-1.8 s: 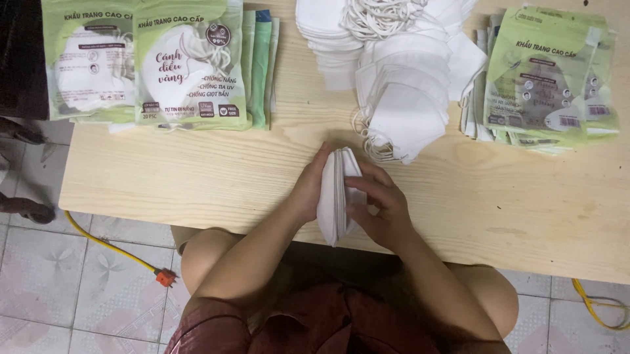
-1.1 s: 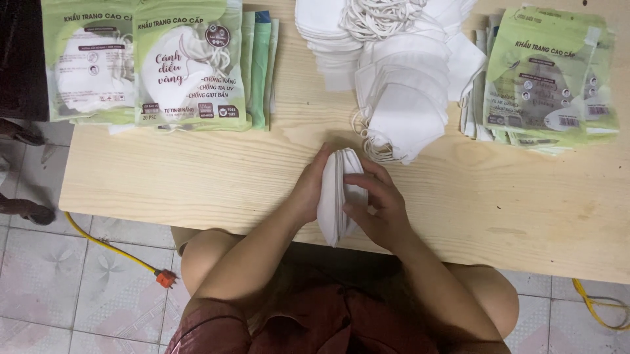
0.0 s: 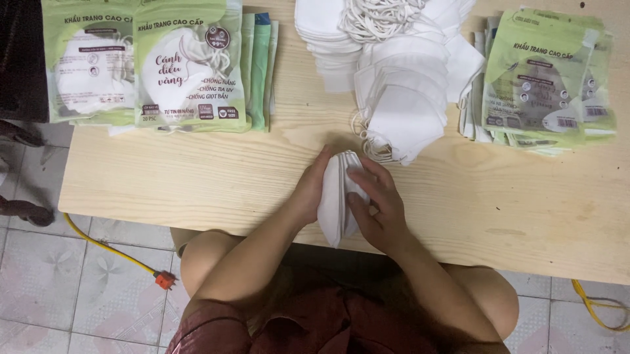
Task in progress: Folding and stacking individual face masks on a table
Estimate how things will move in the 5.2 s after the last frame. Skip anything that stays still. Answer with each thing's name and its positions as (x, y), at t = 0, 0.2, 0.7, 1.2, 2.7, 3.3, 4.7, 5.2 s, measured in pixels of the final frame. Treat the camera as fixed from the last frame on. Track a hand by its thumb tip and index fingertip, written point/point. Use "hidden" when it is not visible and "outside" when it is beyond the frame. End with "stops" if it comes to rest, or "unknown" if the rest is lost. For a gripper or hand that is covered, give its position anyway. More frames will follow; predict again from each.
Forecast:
stack of white face masks: (340, 196) (340, 195) (341, 195) (340, 195) (361, 167) (364, 198) (400, 207) (425, 197)
green plastic mask pouch: (534, 73) (534, 73) (534, 73) (534, 73) (534, 73) (534, 73) (480, 84) (275, 203)
left hand: (330, 145)/(350, 160) (328, 150)/(347, 163) (330, 144)/(351, 157) (332, 143)/(351, 157) (357, 191)/(349, 163) (355, 209)/(361, 189) (456, 87)/(465, 84) (235, 176)/(241, 168)
right hand: (353, 192)/(350, 169) (350, 199)/(345, 178) (348, 201)/(350, 173) (345, 203)/(349, 173) (379, 188)/(391, 162) (371, 213)/(377, 177) (406, 217)/(405, 209) (435, 211)/(431, 190)

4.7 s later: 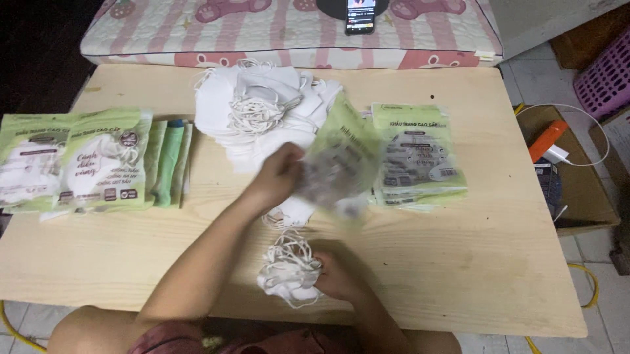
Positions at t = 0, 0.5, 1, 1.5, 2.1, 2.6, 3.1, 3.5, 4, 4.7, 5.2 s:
stack of white face masks: (290, 270) (309, 259) (311, 241) (310, 245) (248, 272) (244, 277) (198, 289) (202, 306) (186, 288) hidden hidden
green plastic mask pouch: (340, 160) (174, 275) (180, 267) (204, 266) (209, 264) (190, 266) (229, 277) (242, 295) (220, 263) outside (28, 159)
left hand: (297, 164)/(302, 161) (125, 249)/(135, 242) (228, 280)/(207, 251) (237, 279)/(227, 258) (226, 274)/(228, 255) (201, 283)/(200, 269) (248, 337)/(250, 317) (190, 321)/(197, 297) (170, 284)/(173, 276) outside outside
right hand: (296, 280)/(295, 272) (318, 271)/(313, 252) (303, 251)/(316, 231) (307, 256)/(319, 236) (250, 277)/(252, 254) (233, 285)/(241, 259) (212, 276)/(217, 258) (264, 251)/(271, 236) (243, 269)/(260, 239) (248, 268)/(247, 255) (249, 263)/(252, 249)

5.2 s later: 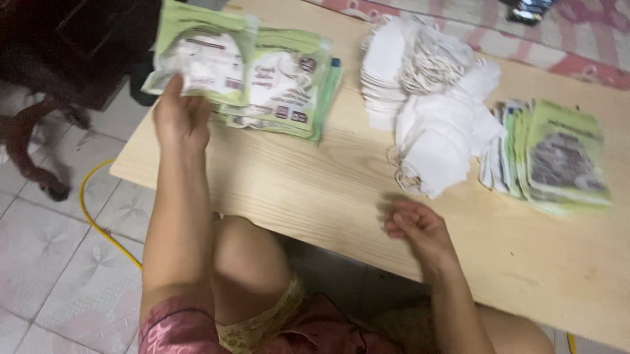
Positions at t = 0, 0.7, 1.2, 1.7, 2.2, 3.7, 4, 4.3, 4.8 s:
small bunch of white face masks: hidden (423, 152) (430, 159) (415, 180) (429, 157) (397, 171) (395, 171) (394, 166) (387, 164)
white folded face mask: hidden hidden hidden hidden hidden (430, 147) (430, 150) (455, 146) (490, 172)
left hand: (182, 58)/(182, 72) (381, 132)/(379, 120) (381, 136)/(388, 130) (405, 156)/(410, 144) (394, 144)/(395, 129) (384, 143)/(392, 143) (383, 144)/(390, 144) (381, 142)/(388, 142) (374, 140)/(382, 141)
right hand: (396, 217)/(396, 205) (432, 157)/(449, 138) (449, 145)/(453, 143) (423, 164)/(429, 157) (452, 146)/(454, 144) (432, 162)/(447, 144) (442, 157)/(449, 146) (481, 138)/(486, 138) (485, 152)/(492, 143)

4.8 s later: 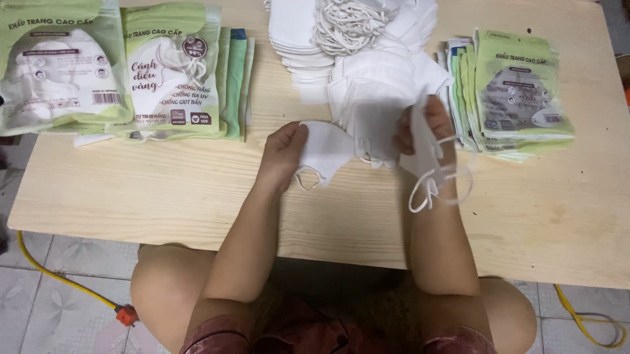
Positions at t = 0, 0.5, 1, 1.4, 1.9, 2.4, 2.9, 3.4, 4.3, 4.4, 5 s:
small bunch of white face masks: (324, 150) (320, 163) (323, 166) (332, 167) (330, 161) (329, 156) (322, 152) (332, 162) (332, 157) (329, 158) (331, 166)
white folded face mask: (425, 148) (342, 150) (341, 140) (340, 162) (333, 155) hidden hidden hidden hidden hidden hidden
white folded face mask: hidden hidden hidden hidden hidden (381, 130) (377, 143) (337, 158) hidden hidden hidden
white folded face mask: hidden hidden hidden hidden hidden hidden hidden hidden (391, 127) (384, 137) (335, 161)
left hand: (303, 127)/(313, 125) (312, 135)/(323, 137) (313, 133)/(325, 135) (313, 132)/(324, 138) (314, 136)/(320, 130) (306, 131)/(312, 124) (303, 130)/(313, 124) (319, 137)/(326, 128) (309, 140)/(321, 131) (310, 136)/(320, 129) (320, 139)/(325, 137)
right hand: (416, 124)/(423, 112) (357, 129)/(362, 121) (360, 122)/(366, 114) (350, 143)/(352, 135) (358, 131)/(358, 122) (382, 129)/(395, 116) (397, 122)/(406, 115) (353, 139)/(355, 134) (423, 105)/(430, 102) (399, 116)/(407, 111) (355, 129)/(356, 122)

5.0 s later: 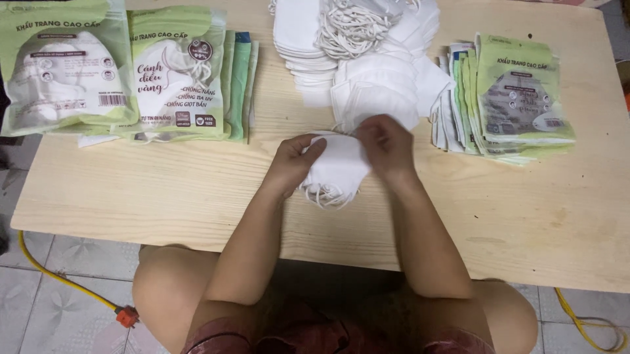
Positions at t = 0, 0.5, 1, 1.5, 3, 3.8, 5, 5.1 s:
white folded face mask: (372, 106) (373, 118) (387, 124) (341, 161) hidden hidden hidden hidden
left hand: (323, 141)/(328, 139) (318, 139)/(321, 134) (311, 134)/(322, 128) (320, 135)/(331, 131) (314, 136)/(324, 133) (310, 133)/(321, 133) (319, 139)/(326, 135) (318, 140)/(325, 136)
right hand: (358, 131)/(358, 124) (388, 123)/(403, 104) (411, 111)/(422, 108) (355, 139)/(360, 133) (375, 131)/(382, 121) (382, 123)/(385, 117) (391, 119)/(398, 111) (396, 115)/(404, 111)

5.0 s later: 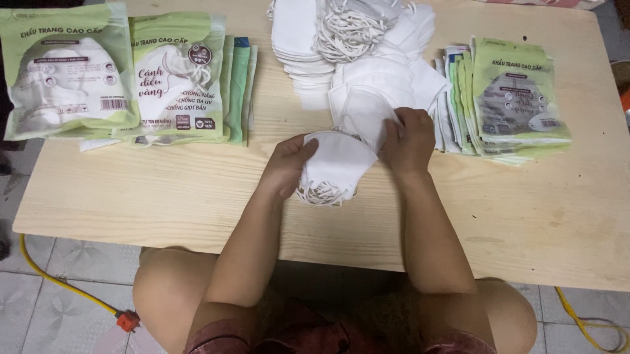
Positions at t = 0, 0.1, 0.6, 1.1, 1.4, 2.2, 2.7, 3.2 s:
white folded face mask: (372, 118) (374, 119) (372, 138) (340, 157) (340, 157) hidden hidden hidden
white folded face mask: hidden hidden hidden hidden hidden (372, 106) (387, 107) (336, 159)
left hand: (318, 141)/(325, 137) (317, 142)/(324, 138) (316, 143)/(323, 139) (308, 131)/(322, 135) (311, 135)/(322, 138) (321, 144)/(327, 136) (314, 152)/(326, 143) (317, 138)/(323, 139)
right hand: (388, 121)/(396, 113) (393, 117)/(401, 113) (399, 121)/(411, 108) (364, 143)/(368, 133) (364, 143)/(366, 133) (378, 124)/(389, 112) (413, 111)/(419, 106) (355, 145)/(355, 139)

